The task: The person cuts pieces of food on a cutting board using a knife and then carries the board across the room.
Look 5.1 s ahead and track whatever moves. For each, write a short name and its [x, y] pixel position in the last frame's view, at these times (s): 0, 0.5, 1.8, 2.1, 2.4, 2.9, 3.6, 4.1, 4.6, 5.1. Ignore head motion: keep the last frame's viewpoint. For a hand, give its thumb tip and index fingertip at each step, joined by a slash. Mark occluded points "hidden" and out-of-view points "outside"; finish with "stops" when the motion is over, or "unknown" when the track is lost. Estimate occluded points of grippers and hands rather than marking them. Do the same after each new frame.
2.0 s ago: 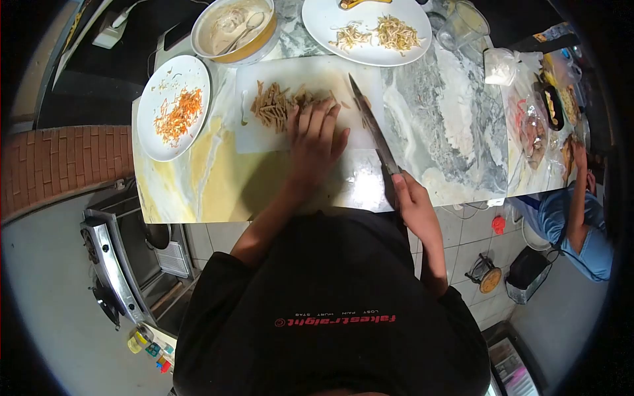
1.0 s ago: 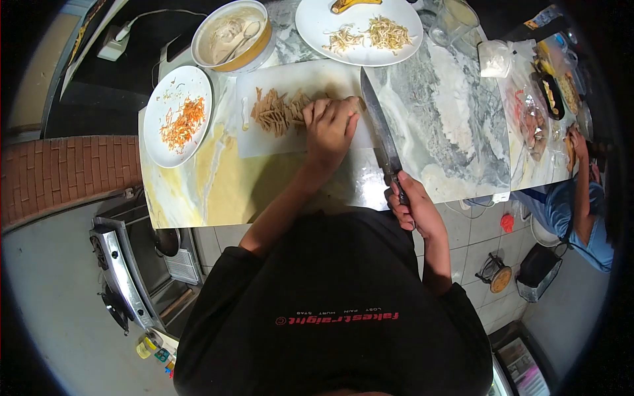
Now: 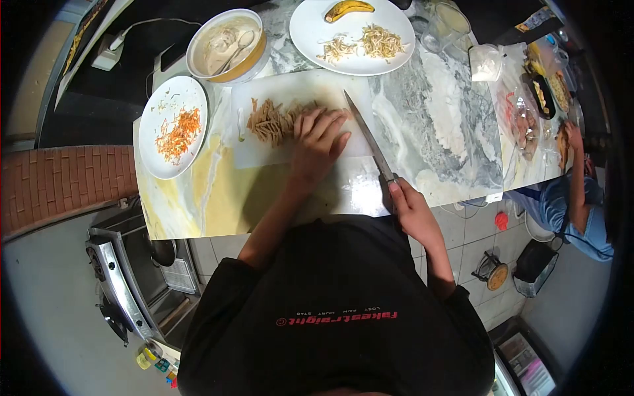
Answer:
large kitchen knife: [376, 153] [373, 152] [361, 134] [359, 136] [359, 136] [356, 134] [356, 132] [355, 129] [359, 136] [370, 143]
left hand: [346, 133]/[344, 116] [343, 137]/[341, 119] [331, 127]/[336, 117] [321, 133]/[337, 115] [323, 134]/[338, 117] [328, 134]/[339, 118] [329, 131]/[341, 117] [332, 130]/[339, 111] [344, 125]/[333, 94] [332, 120]/[327, 91]
right hand: [392, 184]/[391, 186] [387, 184]/[387, 187] [375, 181]/[373, 148] [374, 181]/[370, 148] [375, 181]/[371, 149] [373, 180]/[367, 148] [374, 180]/[367, 145] [375, 179]/[367, 140] [379, 183]/[374, 149] [389, 189]/[385, 158]

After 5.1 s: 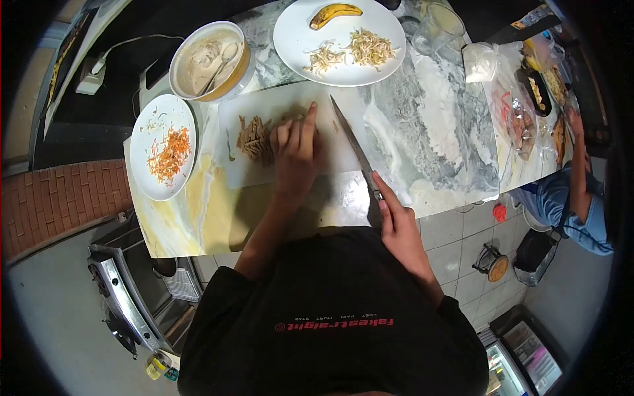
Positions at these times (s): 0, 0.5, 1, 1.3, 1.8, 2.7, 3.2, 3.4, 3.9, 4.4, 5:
large kitchen knife: [362, 158] [357, 161] [368, 151] [365, 148] [363, 148] [354, 149] [363, 142] [362, 142] [371, 153] [367, 153] [363, 149]
left hand: [322, 136]/[315, 107] [321, 144]/[312, 119] [348, 155]/[349, 128] [348, 155]/[349, 129] [344, 150]/[341, 125] [341, 151]/[341, 128] [337, 155]/[336, 134] [333, 153]/[329, 132] [348, 153]/[347, 127] stops
right hand: [383, 205]/[377, 174] [379, 211]/[371, 179] [388, 198]/[382, 172] [387, 192]/[380, 165] [383, 191]/[377, 161] [375, 193]/[369, 163] [383, 190]/[378, 161] [382, 191]/[378, 164] [391, 202]/[388, 172] [389, 200]/[384, 170] [384, 194]/[379, 165]

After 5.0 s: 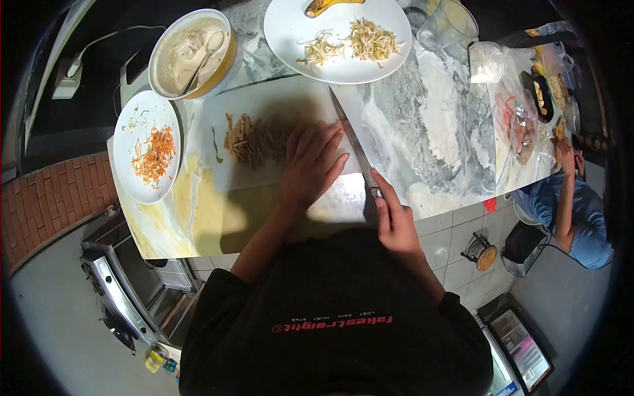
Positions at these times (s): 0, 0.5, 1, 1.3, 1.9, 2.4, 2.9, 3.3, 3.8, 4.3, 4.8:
large kitchen knife: [361, 152] [357, 151] [354, 149] [355, 155] [347, 165] [333, 160] [347, 144] [339, 149] [347, 140] [346, 126] [357, 136]
pile of brown food strips: [263, 141] [263, 141] [263, 141] [263, 141] [261, 142] [269, 139] [263, 136] [273, 133] [274, 135] [266, 141] [266, 141]
left hand: [342, 156]/[343, 132] [342, 156]/[342, 131] [342, 155]/[342, 132] [334, 147]/[327, 130] [317, 150]/[306, 134] [256, 141]/[239, 127] [241, 152]/[221, 134] [273, 149]/[245, 122] [259, 144]/[235, 116] [252, 173]/[223, 149] [250, 173]/[221, 159]
right hand: [381, 201]/[376, 171] [376, 202]/[373, 170] [370, 194]/[368, 163] [372, 203]/[370, 175] [369, 216]/[367, 186] [357, 210]/[353, 180] [369, 194]/[364, 166] [360, 195]/[354, 168] [371, 183]/[365, 162] [377, 177]/[365, 156] [370, 198]/[364, 186]

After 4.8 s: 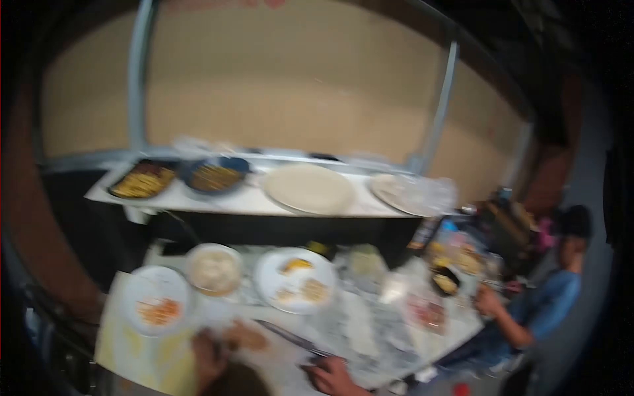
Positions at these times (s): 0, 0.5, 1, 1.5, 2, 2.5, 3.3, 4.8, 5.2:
left hand: [228, 352]/[212, 336] [227, 354]/[209, 327] [220, 347]/[204, 331] [206, 345]/[200, 340] [214, 320]/[235, 315] [219, 328]/[228, 321] [229, 376]/[234, 371] [244, 344]/[235, 314] [236, 334]/[235, 323]
right hand: [312, 374]/[306, 364] [332, 371]/[333, 354] [328, 375]/[326, 363] [331, 345]/[336, 335] [238, 339]/[229, 314] [273, 319]/[244, 312] [319, 363]/[314, 352] [256, 344]/[249, 326] [253, 333]/[250, 322]

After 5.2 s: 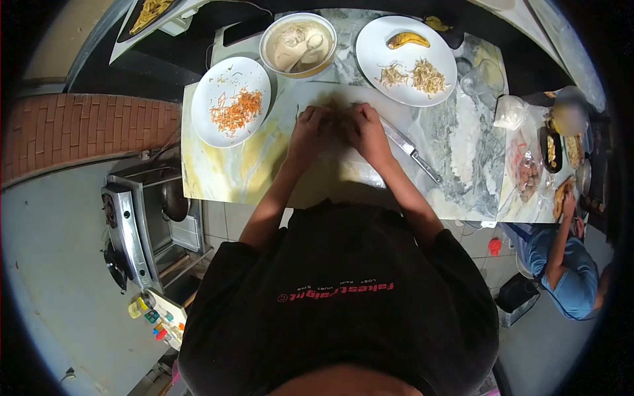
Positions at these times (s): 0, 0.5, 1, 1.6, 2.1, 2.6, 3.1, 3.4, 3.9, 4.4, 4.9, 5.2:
large kitchen knife: [402, 144] [402, 144] [402, 144] [402, 144] [402, 144] [402, 144] [402, 144] [405, 143] [404, 152] [393, 154] [389, 149] [388, 147]
left hand: [329, 125]/[328, 112] [326, 131]/[324, 120] [318, 133]/[307, 115] [317, 132]/[306, 116] [342, 138]/[325, 115] [357, 130]/[348, 112] [373, 131]/[371, 128] [375, 127]/[371, 120] [366, 138]/[367, 126] [374, 151]/[376, 132] stops
right hand: [349, 126]/[347, 112] [344, 115]/[349, 112] [342, 118]/[343, 113] [348, 122]/[342, 114] [354, 118]/[346, 108] [385, 132]/[383, 122] [395, 150]/[396, 136] [416, 167]/[422, 151] [418, 181]/[421, 177] [403, 180]/[406, 169] [399, 177]/[398, 156] [398, 175]/[397, 153]

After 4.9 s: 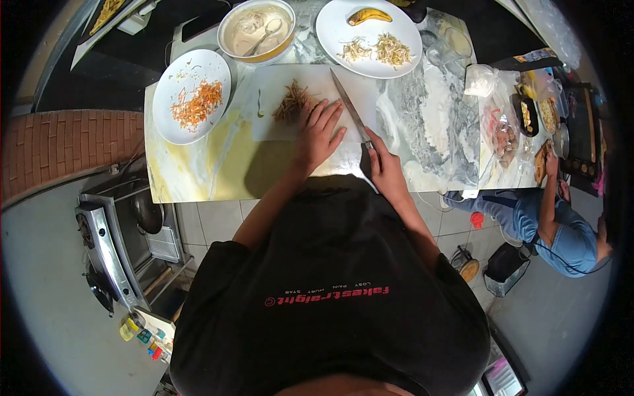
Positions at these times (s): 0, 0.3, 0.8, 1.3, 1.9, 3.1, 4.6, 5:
large kitchen knife: [359, 123] [358, 120] [356, 121] [351, 117] [351, 115] [362, 125] [400, 122] [409, 125]
left hand: [344, 130]/[342, 107] [345, 130]/[342, 108] [344, 130]/[342, 108] [333, 124]/[329, 102] [332, 123]/[328, 105] [310, 107]/[307, 103] [342, 101]/[347, 75] [335, 99]/[339, 79]
right hand: [372, 150]/[368, 128] [371, 148]/[367, 126] [369, 149]/[365, 127] [364, 153]/[363, 128] [363, 150]/[360, 123] [375, 155]/[373, 133] [418, 155]/[413, 135] [421, 158]/[419, 139]

